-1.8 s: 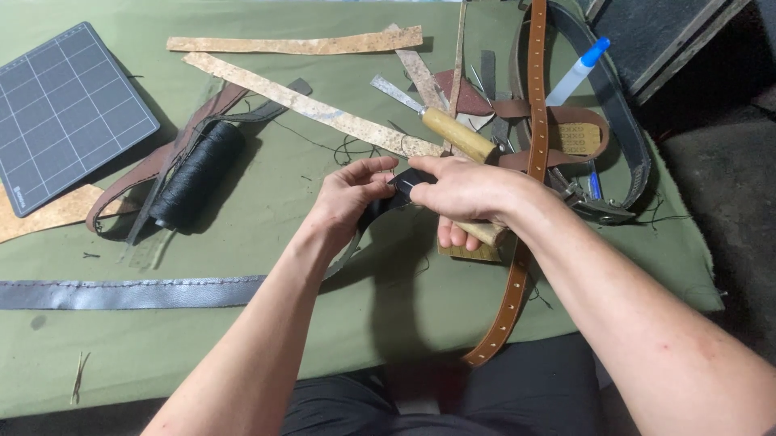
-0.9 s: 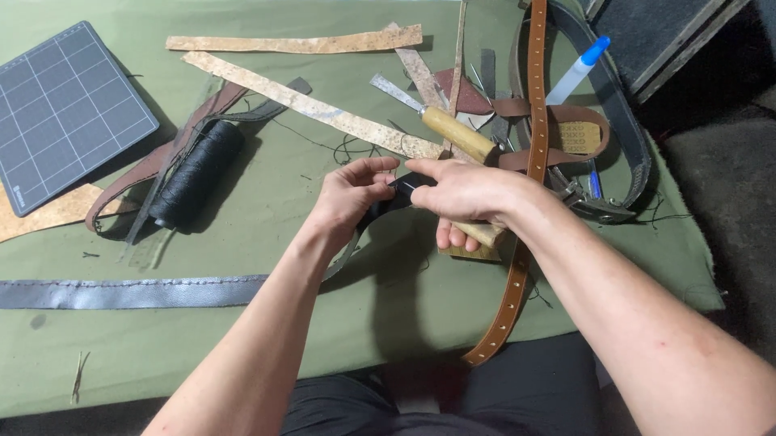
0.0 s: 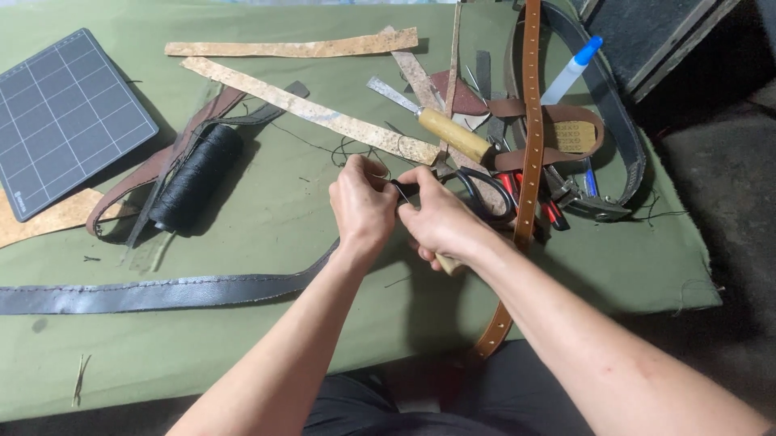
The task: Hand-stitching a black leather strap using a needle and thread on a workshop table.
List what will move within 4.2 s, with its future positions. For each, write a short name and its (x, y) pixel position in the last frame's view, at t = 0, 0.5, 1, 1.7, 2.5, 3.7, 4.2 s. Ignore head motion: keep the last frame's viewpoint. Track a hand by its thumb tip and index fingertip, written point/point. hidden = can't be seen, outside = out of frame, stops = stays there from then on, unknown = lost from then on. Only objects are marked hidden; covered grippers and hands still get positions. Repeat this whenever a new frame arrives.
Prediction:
black leather strap: (242, 288) (241, 289) (226, 293) (208, 295) (205, 295) (216, 294) (231, 293)
wooden-handled awl: (446, 260) (440, 253) (411, 193) (416, 193) (447, 235) (460, 236) (458, 233)
needle with black thread: hidden hidden hidden hidden (385, 163) hidden (402, 162)
left hand: (384, 189)/(381, 173) (396, 180)/(391, 162) (384, 166)/(374, 153) (381, 154)/(373, 137) (378, 152)/(384, 154) (399, 165)/(398, 165) (406, 171)/(393, 161)
right hand: (407, 209)/(404, 186) (409, 194)/(410, 171) (398, 193)/(396, 155) (405, 192)/(399, 166) (402, 194)/(399, 166) (421, 184)/(409, 162) (414, 178)/(419, 165)

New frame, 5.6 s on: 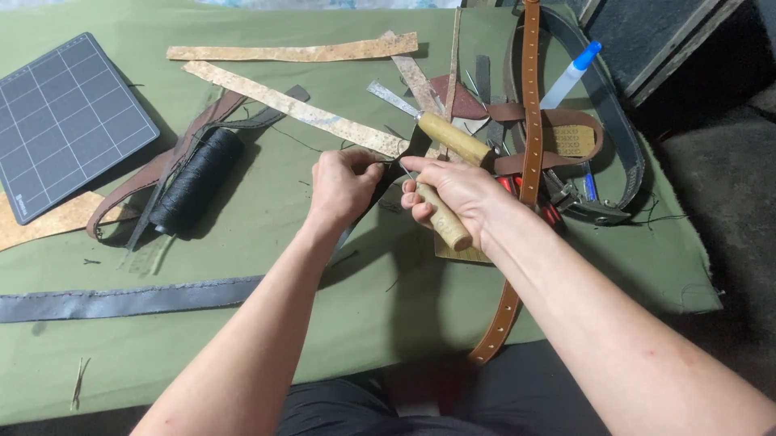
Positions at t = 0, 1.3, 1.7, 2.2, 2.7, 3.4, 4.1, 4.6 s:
black leather strap: (233, 291) (229, 298) (218, 299) (225, 299) (234, 298) (238, 296) stops
wooden-handled awl: (440, 213) (460, 204) (460, 176) (442, 242) (417, 222) stops
left hand: (379, 168)/(382, 162) (378, 164)/(379, 158) (375, 163)/(377, 153) (382, 162)/(384, 154) (394, 160)/(397, 143) (406, 157)/(403, 146) (408, 154)/(402, 150) (403, 159)/(400, 155)
right hand: (418, 186)/(407, 165) (436, 171)/(438, 145) (463, 179)/(458, 151) (385, 187)/(400, 179) (420, 151)/(411, 152) (414, 152)/(412, 150) (409, 155)/(410, 153) (410, 152)/(408, 155)

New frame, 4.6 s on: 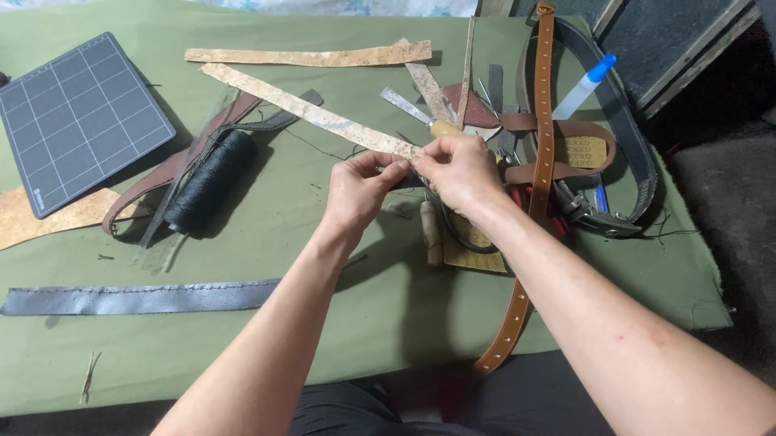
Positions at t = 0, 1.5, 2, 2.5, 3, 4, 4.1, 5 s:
needle with black thread: (411, 161) (417, 166) (476, 156) (665, 113) (416, 159) (419, 150) (414, 149) (434, 172)
left hand: (414, 165)/(412, 161) (412, 159)/(411, 157) (398, 168)/(399, 164) (392, 155)/(393, 159) (404, 145)/(399, 142) (428, 154)/(423, 148) (426, 154)/(419, 149) (388, 157)/(411, 146)
right hand: (421, 158)/(419, 161) (408, 163)/(414, 171) (495, 156)/(491, 160) (672, 97)/(664, 87) (420, 153)/(416, 191) (425, 146)/(416, 165) (418, 145)/(415, 165) (430, 137)/(434, 145)

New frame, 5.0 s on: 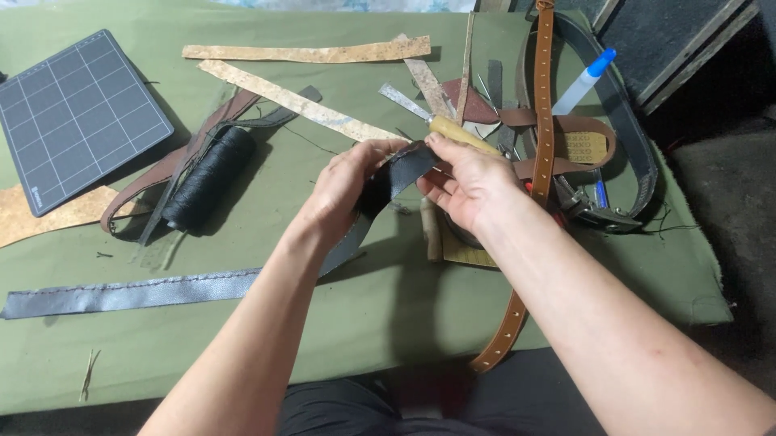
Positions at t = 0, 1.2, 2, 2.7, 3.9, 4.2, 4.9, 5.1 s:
black leather strap: (242, 283) (214, 286) (219, 288) (258, 280) (249, 294) (239, 291) (231, 286) (235, 284)
left hand: (388, 154)/(411, 143) (388, 134)/(394, 172) (414, 161)/(412, 178) (403, 142)/(402, 151) (386, 149)/(389, 153) (396, 138)/(400, 143) (416, 165)/(411, 159) (417, 159)/(410, 152)
right hand: (430, 133)/(434, 142) (430, 131)/(436, 140) (424, 139)/(430, 146) (428, 140)/(427, 143) (420, 143)/(420, 147) (426, 133)/(426, 136) (445, 120)/(448, 127) (453, 117)/(477, 125)

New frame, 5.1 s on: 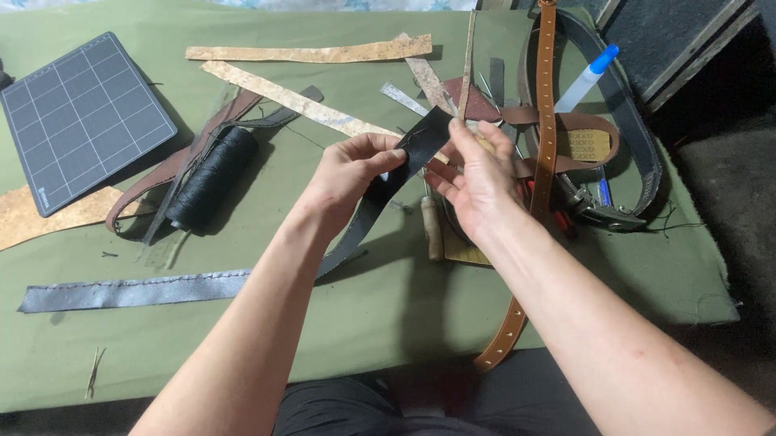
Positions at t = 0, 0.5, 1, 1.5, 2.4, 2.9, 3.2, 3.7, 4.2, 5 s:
black leather strap: (236, 283) (242, 279) (245, 273) (244, 274) (256, 273) (242, 282) (246, 283) (245, 284) (243, 291) (254, 291)
needle with black thread: (444, 170) (437, 172) (438, 171) (426, 167) (426, 173) (432, 176) (434, 169) stops
left hand: (416, 158)/(410, 150) (430, 163)/(422, 153) (423, 157)/(424, 149) (409, 146)/(410, 137) (416, 138)/(415, 137) (419, 144)/(430, 140) (398, 138)/(396, 131) (401, 137)/(402, 142) (397, 154)/(387, 150) (395, 150)/(376, 142)
right hand: (453, 116)/(478, 123) (418, 134)/(430, 147) (424, 127)/(431, 140) (422, 158)/(420, 152) (421, 161)/(419, 148) (429, 163)/(426, 163) (437, 155)/(429, 148) (423, 137)/(426, 149) (445, 145)/(428, 153) (448, 144)/(430, 151)

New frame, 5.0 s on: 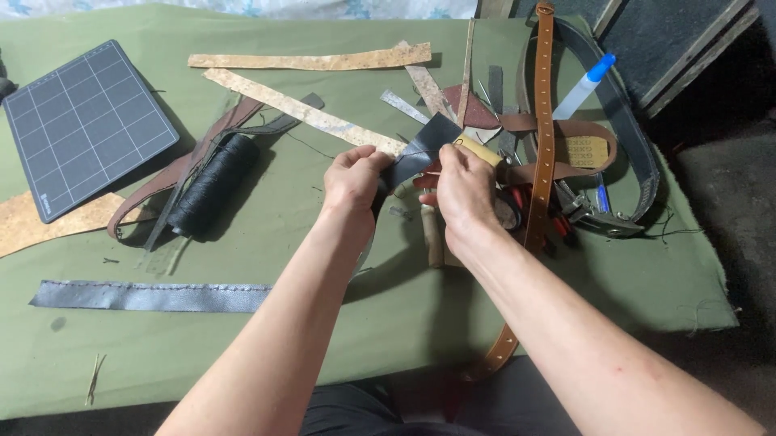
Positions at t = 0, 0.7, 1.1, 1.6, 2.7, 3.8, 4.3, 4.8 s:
black leather strap: (252, 298) (308, 267) (289, 214) (281, 186) (267, 213) (254, 240) stops
needle with black thread: (430, 173) (445, 172) (466, 169) (460, 159) (412, 204) (429, 236) (431, 237) (423, 221)
left hand: (393, 158)/(374, 150) (406, 183)/(393, 145) (314, 201)/(318, 193) (288, 182)/(287, 175) (111, 230)/(117, 213) (264, 281)/(271, 239) (260, 279)/(274, 240) (384, 203)/(389, 179)
right hand: (445, 152)/(427, 159) (433, 135)/(452, 149) (466, 121)/(480, 136) (457, 120)/(466, 132) (403, 178)/(410, 180) (421, 205)/(427, 210) (421, 207)/(429, 211) (414, 191)/(423, 192)

